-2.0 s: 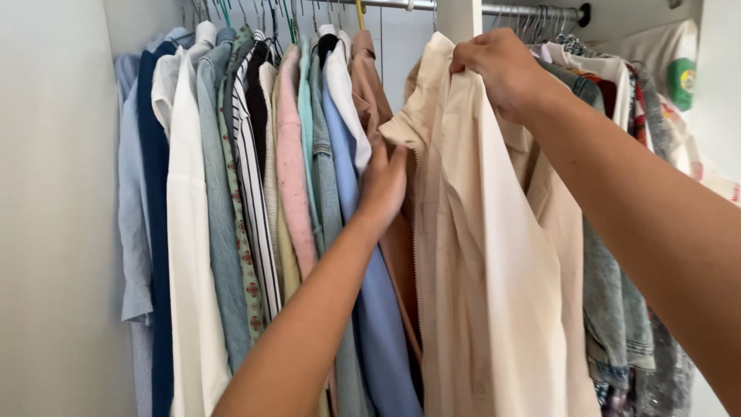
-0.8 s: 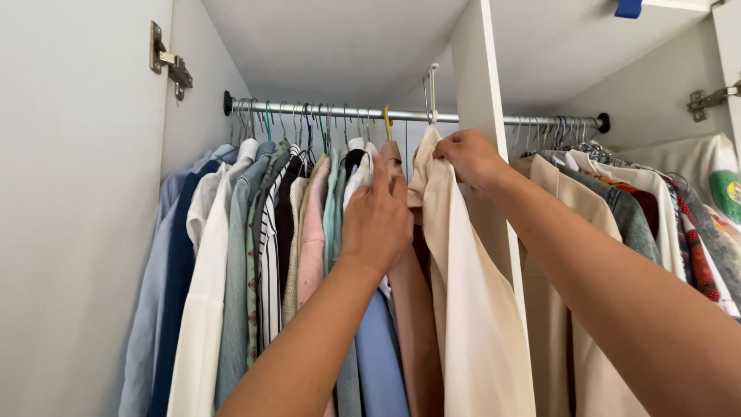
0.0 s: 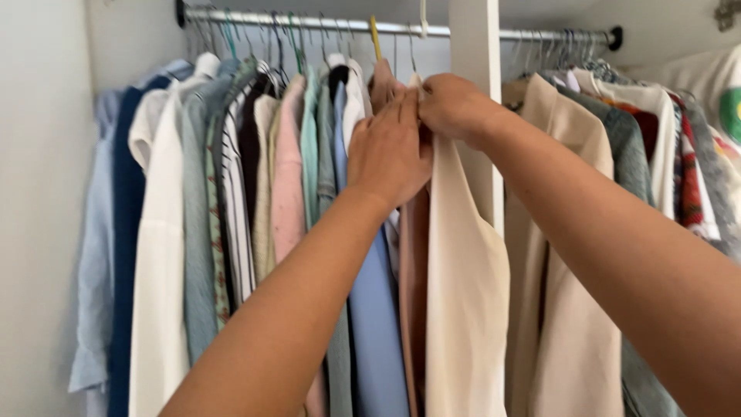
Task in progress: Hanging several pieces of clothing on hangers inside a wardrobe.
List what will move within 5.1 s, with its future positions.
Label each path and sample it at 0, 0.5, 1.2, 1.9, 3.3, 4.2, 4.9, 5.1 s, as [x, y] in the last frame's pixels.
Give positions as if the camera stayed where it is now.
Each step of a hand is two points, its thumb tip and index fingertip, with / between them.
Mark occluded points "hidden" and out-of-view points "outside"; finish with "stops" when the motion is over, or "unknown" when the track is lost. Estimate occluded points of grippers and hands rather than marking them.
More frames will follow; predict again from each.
cream jacket on a hanger: [465, 284] [481, 312] stops
left hand: [422, 142]/[409, 88] [456, 176]/[452, 108] outside unknown
right hand: [414, 110]/[424, 104] [471, 131]/[476, 100] unknown

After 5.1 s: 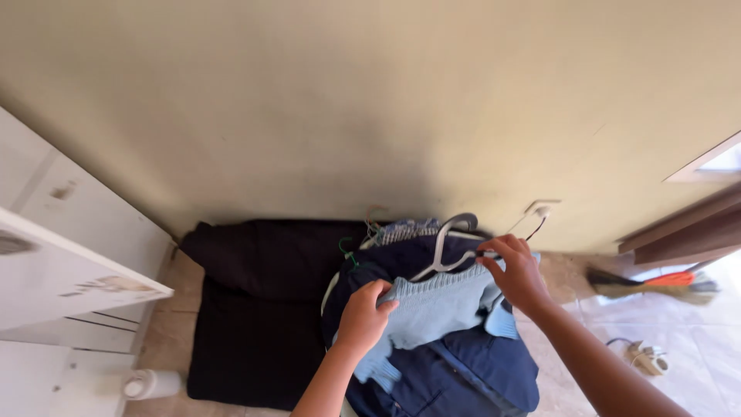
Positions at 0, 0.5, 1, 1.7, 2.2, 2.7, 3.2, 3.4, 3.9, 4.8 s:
light blue knit cardigan on a dark hanger: [440, 315] [372, 337] hidden hidden hidden hidden hidden hidden hidden hidden
left hand: [396, 301]/[390, 291] [307, 309]/[292, 287] unknown
right hand: [480, 260]/[482, 249] [436, 194]/[435, 175] outside unknown

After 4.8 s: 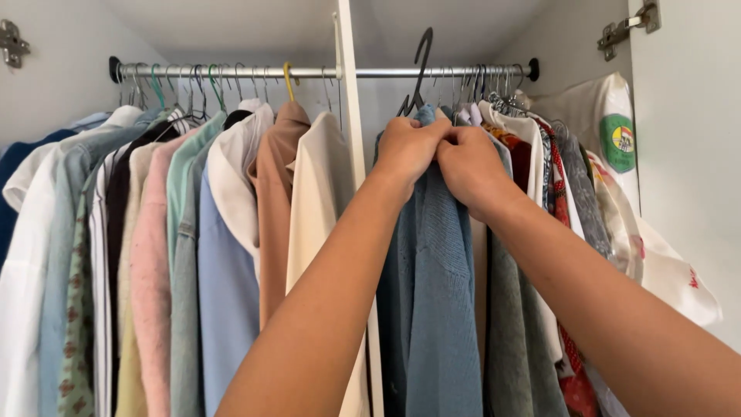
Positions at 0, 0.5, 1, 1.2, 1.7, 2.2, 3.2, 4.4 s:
cream jacket on a hanger: [313, 243] [313, 243] [313, 243] [313, 243] [313, 243] [313, 243] [308, 274] [301, 317]
light blue knit cardigan on a dark hanger: [431, 295] [422, 263] [424, 276] [427, 270] [426, 300] [431, 292] [438, 254] [438, 276]
left hand: [446, 123]/[437, 138] [420, 82]/[418, 95] [428, 90]/[425, 102] [430, 97]/[430, 108] [411, 146]/[413, 136] [352, 180]/[360, 149] [272, 224]/[268, 197] [308, 298]/[297, 286]
right hand: [436, 140]/[425, 144] [423, 97]/[430, 103] [428, 105]/[436, 113] [430, 114]/[438, 116] [422, 156]/[423, 137] [408, 176]/[404, 148] [460, 216]/[463, 195] [436, 298]/[440, 278]

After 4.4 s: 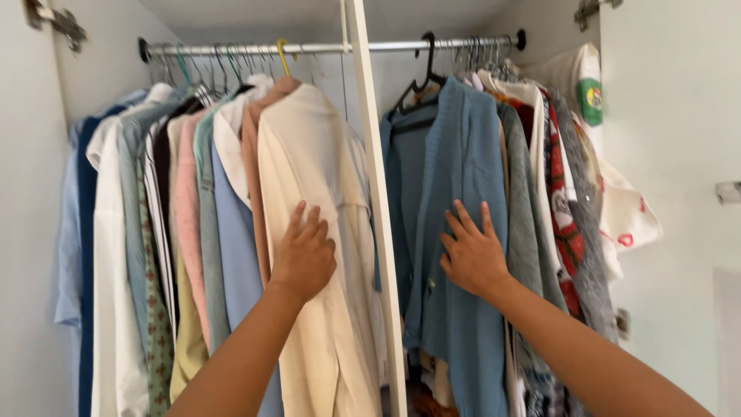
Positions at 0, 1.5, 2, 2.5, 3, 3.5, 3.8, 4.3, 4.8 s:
cream jacket on a hanger: [324, 272] outside hidden hidden hidden hidden hidden hidden hidden
light blue knit cardigan on a dark hanger: [446, 232] [507, 326] hidden hidden hidden hidden hidden hidden hidden
left hand: [329, 256]/[318, 246] outside unknown

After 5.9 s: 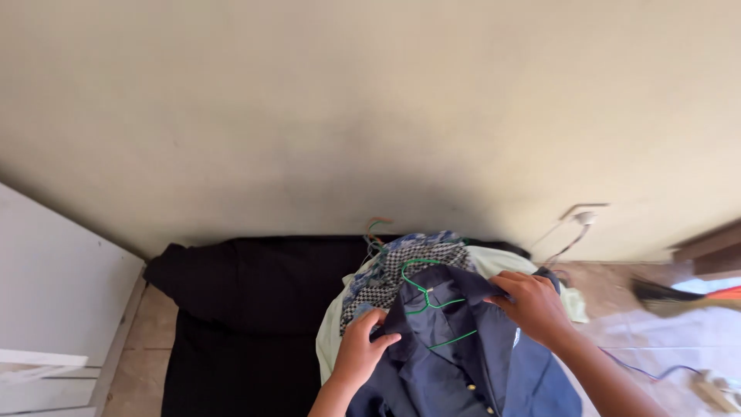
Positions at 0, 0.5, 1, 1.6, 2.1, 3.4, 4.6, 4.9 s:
left hand: [399, 337]/[386, 322] [428, 114]/[408, 100] unknown
right hand: [487, 298]/[491, 284] [702, 110]/[720, 59] unknown

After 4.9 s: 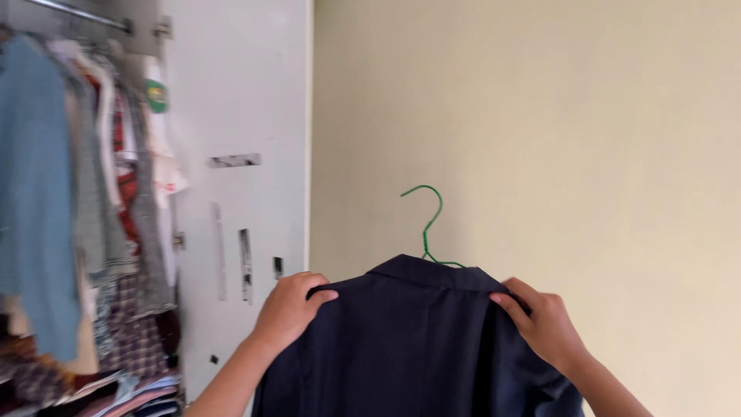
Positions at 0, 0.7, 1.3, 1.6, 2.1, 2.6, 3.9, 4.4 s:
navy blazer on a green hanger: [411, 365] [250, 388] [148, 340] [162, 280] [123, 209] [94, 159] outside outside
left hand: [335, 292]/[325, 288] [134, 279]/[124, 275] outside [46, 211]/outside [34, 155]/outside outside outside outside
right hand: [493, 296]/[502, 296] [346, 298]/[345, 288] [234, 209]/[253, 201] [223, 138]/[242, 134] [125, 65]/[142, 61] outside outside outside

